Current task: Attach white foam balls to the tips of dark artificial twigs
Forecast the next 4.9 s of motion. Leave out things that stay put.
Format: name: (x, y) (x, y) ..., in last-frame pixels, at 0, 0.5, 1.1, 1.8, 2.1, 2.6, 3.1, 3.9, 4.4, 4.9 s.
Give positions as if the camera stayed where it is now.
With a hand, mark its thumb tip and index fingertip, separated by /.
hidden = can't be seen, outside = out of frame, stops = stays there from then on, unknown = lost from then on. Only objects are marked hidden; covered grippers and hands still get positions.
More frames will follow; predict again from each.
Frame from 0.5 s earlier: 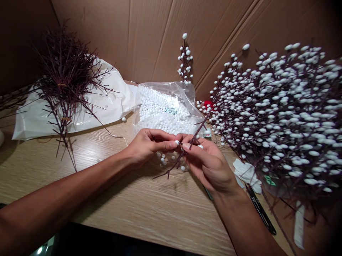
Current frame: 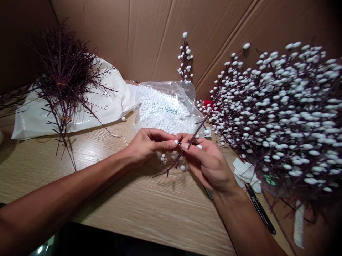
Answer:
dark twig with a few white foam balls: (183, 151) (182, 150) (182, 150) (182, 148) (181, 146) (181, 146) (181, 145) (184, 143) stops
right hand: (181, 143)/(182, 144) (179, 144)/(183, 144) (178, 145)/(182, 145) (176, 143)/(180, 145) (176, 142)/(180, 143) (174, 144)/(178, 145) stops

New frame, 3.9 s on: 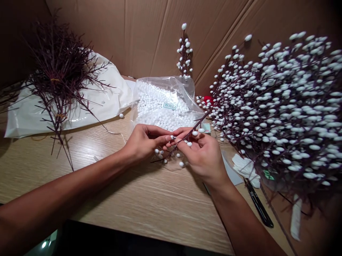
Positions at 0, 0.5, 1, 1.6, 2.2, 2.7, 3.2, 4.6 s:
right hand: (172, 139)/(178, 140) (171, 139)/(177, 140) (171, 140)/(177, 141) (172, 140)/(176, 141) (172, 141)/(176, 142) (174, 143)/(174, 143) (173, 143)/(172, 143) (181, 136)/(176, 136)

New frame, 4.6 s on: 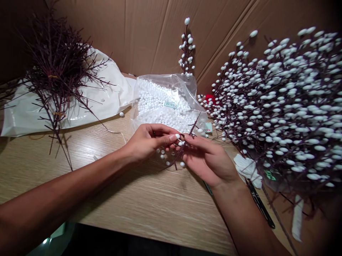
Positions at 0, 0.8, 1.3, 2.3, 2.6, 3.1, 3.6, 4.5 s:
left hand: (184, 138)/(182, 135) (181, 138)/(181, 137) (183, 138)/(182, 138) (184, 136)/(181, 136) (180, 138)/(179, 138) (183, 141)/(179, 137) (177, 138)/(177, 141) (177, 141)/(176, 142)
right hand: (183, 135)/(178, 136) (182, 135)/(177, 139) (181, 136)/(175, 139) (178, 139)/(178, 140) (178, 138)/(180, 139) (175, 138)/(178, 140) (174, 139)/(177, 140) (172, 141)/(173, 143)

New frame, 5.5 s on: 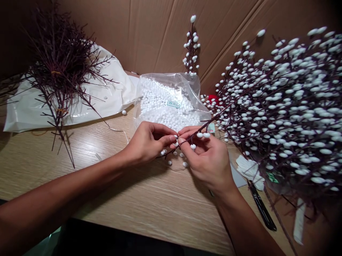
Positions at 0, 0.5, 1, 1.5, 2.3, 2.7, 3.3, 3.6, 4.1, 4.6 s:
left hand: (181, 140)/(182, 138) (177, 141)/(179, 142) (177, 141)/(178, 144) (180, 140)/(180, 141) (176, 140)/(178, 141) (175, 139)/(177, 142) (171, 139)/(173, 143) (174, 138)/(178, 141) (174, 136)/(180, 137) (175, 136)/(179, 137)
right hand: (179, 139)/(180, 140) (178, 144)/(178, 143) (178, 144)/(176, 144) (180, 142)/(179, 145) (179, 142)/(175, 143) (180, 143)/(175, 143) (176, 145)/(171, 145) (177, 142)/(174, 142) (179, 141)/(176, 141) (180, 141)/(178, 140)

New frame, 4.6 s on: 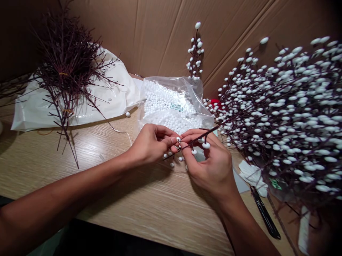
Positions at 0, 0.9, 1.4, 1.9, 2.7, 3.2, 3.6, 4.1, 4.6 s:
dark twig with a few white foam balls: (192, 142) (191, 148) (188, 147) (192, 147) (199, 146) (199, 143) (201, 142) (206, 134) (208, 134)
left hand: (178, 139)/(183, 140) (183, 137)/(184, 133) (180, 134)/(181, 135) (195, 145)/(183, 150) (205, 150)/(182, 152) (204, 149)/(182, 152) (201, 149)/(182, 152) (189, 145)/(181, 149) (195, 145)/(183, 149)
right hand: (184, 144)/(182, 144) (190, 141)/(188, 142) (184, 143)/(185, 145) (188, 145)/(188, 144) (188, 147)/(189, 150) (195, 148)/(193, 151) (195, 147)/(194, 151) (194, 145)/(193, 148) (194, 144)/(194, 148)

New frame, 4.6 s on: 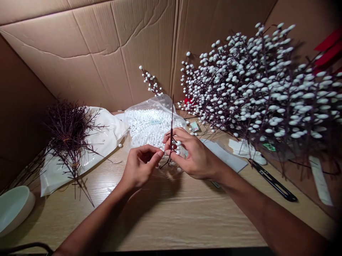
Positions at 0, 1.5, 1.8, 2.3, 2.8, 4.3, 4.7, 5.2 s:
left hand: (166, 151)/(164, 157) (156, 150)/(162, 152) (164, 149)/(163, 147) (166, 148)/(164, 150) (167, 150)/(164, 153) (166, 154)/(162, 158) (165, 153)/(162, 158) (163, 149)/(161, 150)

